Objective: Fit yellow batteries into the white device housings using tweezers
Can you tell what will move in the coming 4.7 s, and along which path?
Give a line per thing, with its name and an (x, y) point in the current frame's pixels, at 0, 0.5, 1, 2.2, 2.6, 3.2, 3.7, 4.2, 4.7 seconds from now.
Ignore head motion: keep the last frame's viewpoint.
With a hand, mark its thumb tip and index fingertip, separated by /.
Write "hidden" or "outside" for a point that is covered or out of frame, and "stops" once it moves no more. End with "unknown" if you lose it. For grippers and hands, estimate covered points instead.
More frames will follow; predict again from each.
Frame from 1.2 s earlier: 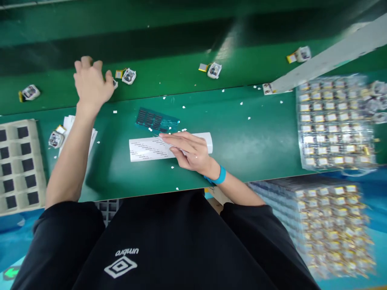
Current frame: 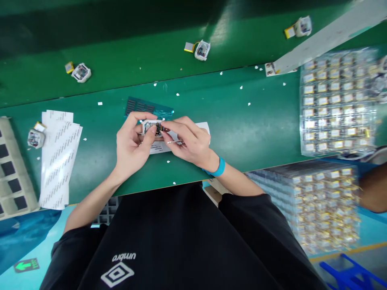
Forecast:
white device housing with yellow battery: (154, 129) (149, 131) (152, 138) (159, 139) (151, 146) (148, 143) (147, 141) (164, 142) (167, 141)
metal tweezers: (175, 142) (176, 150) (173, 148) (175, 125) (186, 119) (175, 126) (182, 114) (187, 114) (188, 113)
left hand: (162, 127)/(157, 120) (158, 128)/(158, 124) (164, 136)/(162, 133) (162, 137)/(156, 140) (155, 143)/(160, 142) (151, 140)/(154, 138) (150, 138)/(153, 136) (169, 150)/(174, 138) (171, 150)/(176, 138)
right hand: (164, 133)/(160, 126) (167, 134)/(160, 131) (170, 131)/(160, 128) (159, 133)/(163, 135) (172, 116)/(173, 138) (163, 128)/(165, 140) (170, 114)/(170, 125) (176, 111)/(173, 123) (175, 112)/(174, 124)

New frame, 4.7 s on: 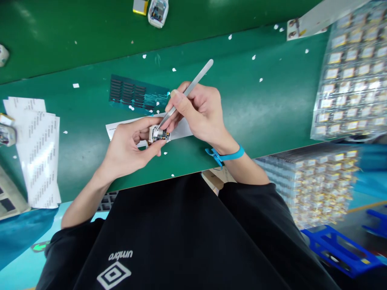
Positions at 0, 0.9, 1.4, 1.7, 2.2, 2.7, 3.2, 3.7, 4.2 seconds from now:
white device housing with yellow battery: (158, 135) (142, 116) (143, 117) (144, 118) (112, 99) (118, 105) (122, 109) (119, 105) hidden
metal tweezers: (186, 93) (179, 96) (174, 106) (179, 104) (168, 129) (167, 135) (165, 137) (169, 135) (169, 134)
left hand: (167, 142)/(171, 128) (140, 119)/(148, 114) (141, 120)/(150, 114) (147, 122)/(154, 120) (115, 92)/(112, 104) (126, 105)/(107, 115) (132, 108)/(116, 120) (135, 105)/(125, 116) (79, 51)/(68, 10)
right hand: (168, 92)/(169, 110) (163, 97)/(163, 113) (160, 109)/(156, 112) (168, 106)/(155, 97) (158, 124)/(141, 116) (154, 127)/(139, 124) (154, 130)/(134, 129) (154, 130)/(138, 124) (157, 127)/(137, 120)

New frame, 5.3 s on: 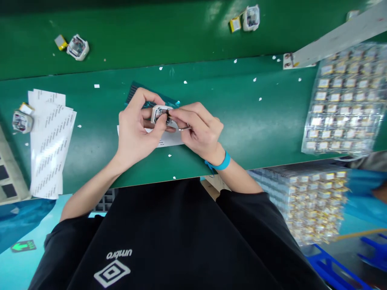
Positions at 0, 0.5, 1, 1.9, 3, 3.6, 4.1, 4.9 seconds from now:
white device housing with yellow battery: (162, 116) (161, 120) (161, 124) (159, 128) (150, 137) (166, 140) (173, 136) (167, 132)
metal tweezers: (183, 129) (180, 132) (184, 123) (173, 139) (176, 121) (191, 108) (199, 103) (228, 91)
left hand: (175, 113)/(163, 106) (169, 117)/(159, 112) (169, 124)/(168, 121) (166, 123)/(162, 123) (153, 135)/(155, 134) (175, 150)/(175, 131) (181, 149)/(181, 126) (168, 129)/(170, 121)
right hand: (184, 118)/(169, 115) (176, 119)/(166, 118) (176, 117)/(168, 113) (175, 128)/(162, 118) (168, 121)/(166, 135) (182, 103)/(172, 118) (191, 96)/(183, 114) (204, 94)/(192, 106)

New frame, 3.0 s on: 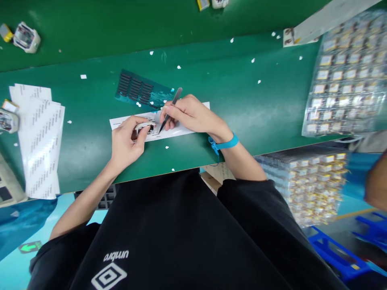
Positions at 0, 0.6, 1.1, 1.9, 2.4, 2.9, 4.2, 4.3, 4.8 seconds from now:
white device housing with yellow battery: (144, 128) (160, 126) (168, 120) (162, 117) (142, 99) (156, 111) (137, 89) (137, 89) (140, 85)
metal tweezers: (171, 110) (185, 92) (193, 85) (224, 68) (173, 103) hidden (173, 131) (174, 132) (182, 125)
blue film sheet with black strips: (144, 91) (144, 91) (144, 91) (144, 91) (144, 91) (144, 91) (153, 89) stops
left hand: (148, 127)/(150, 125) (171, 140)/(170, 120) (177, 138)/(176, 114) (162, 118)/(165, 109) (137, 103)/(145, 97) (150, 115)/(157, 113) (142, 87)/(132, 100) (143, 86)/(133, 99) (150, 91)/(137, 100)
right hand: (162, 109)/(162, 126) (174, 86)/(166, 106) (183, 76)/(177, 100) (198, 74)/(185, 90) (163, 105)/(159, 106) unknown

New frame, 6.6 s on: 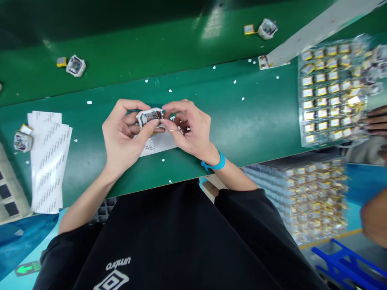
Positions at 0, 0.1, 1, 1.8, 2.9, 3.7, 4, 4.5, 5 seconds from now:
white device housing with yellow battery: (150, 118) (151, 120) (145, 125) (146, 129) (153, 131) (157, 134) (137, 149) stops
metal tweezers: (180, 129) (180, 122) (182, 126) (174, 146) (170, 147) (185, 129) (184, 126) (167, 118) (166, 119)
left hand: (165, 121)/(152, 113) (165, 120)/(150, 115) (157, 122)/(152, 116) (157, 125)/(154, 119) (163, 129)/(150, 127) (163, 137)/(156, 128) (142, 145)/(141, 142) stops
right hand: (163, 120)/(163, 111) (163, 120)/(163, 113) (169, 123)/(157, 120) (170, 129)/(155, 125) (160, 135)/(151, 122) (163, 123)/(158, 129) (170, 113)/(164, 137) (157, 113)/(155, 130) (155, 115)/(155, 132)

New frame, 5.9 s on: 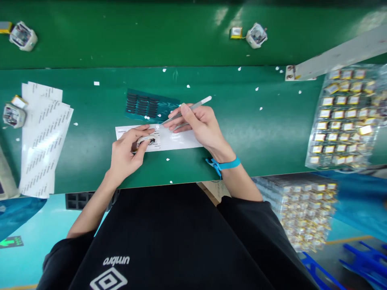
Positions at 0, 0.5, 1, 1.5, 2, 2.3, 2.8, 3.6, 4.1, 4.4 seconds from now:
white device housing with yellow battery: (145, 142) (159, 130) (161, 128) (158, 128) (144, 115) (147, 117) (151, 118) (135, 96) (137, 106) (138, 107)
metal tweezers: (186, 110) (193, 114) (195, 112) (189, 118) (186, 101) (178, 107) (177, 119) (173, 138) (169, 142) (169, 144)
left hand: (149, 140)/(149, 138) (166, 143)/(166, 120) (167, 140)/(167, 116) (163, 130)/(163, 118) (145, 113)/(149, 108) (148, 118)/(152, 111) (149, 116)/(153, 113) (139, 98)/(129, 99) (144, 108)/(122, 114) (148, 107)/(124, 117)
right hand: (176, 105)/(166, 123) (184, 111)/(173, 121) (185, 112)/(174, 120) (178, 118)/(168, 122) (177, 102)/(167, 95) (172, 105)/(162, 101) (170, 113)/(160, 107) (164, 137)/(151, 131) (160, 140)/(146, 136) (158, 141)/(147, 137)

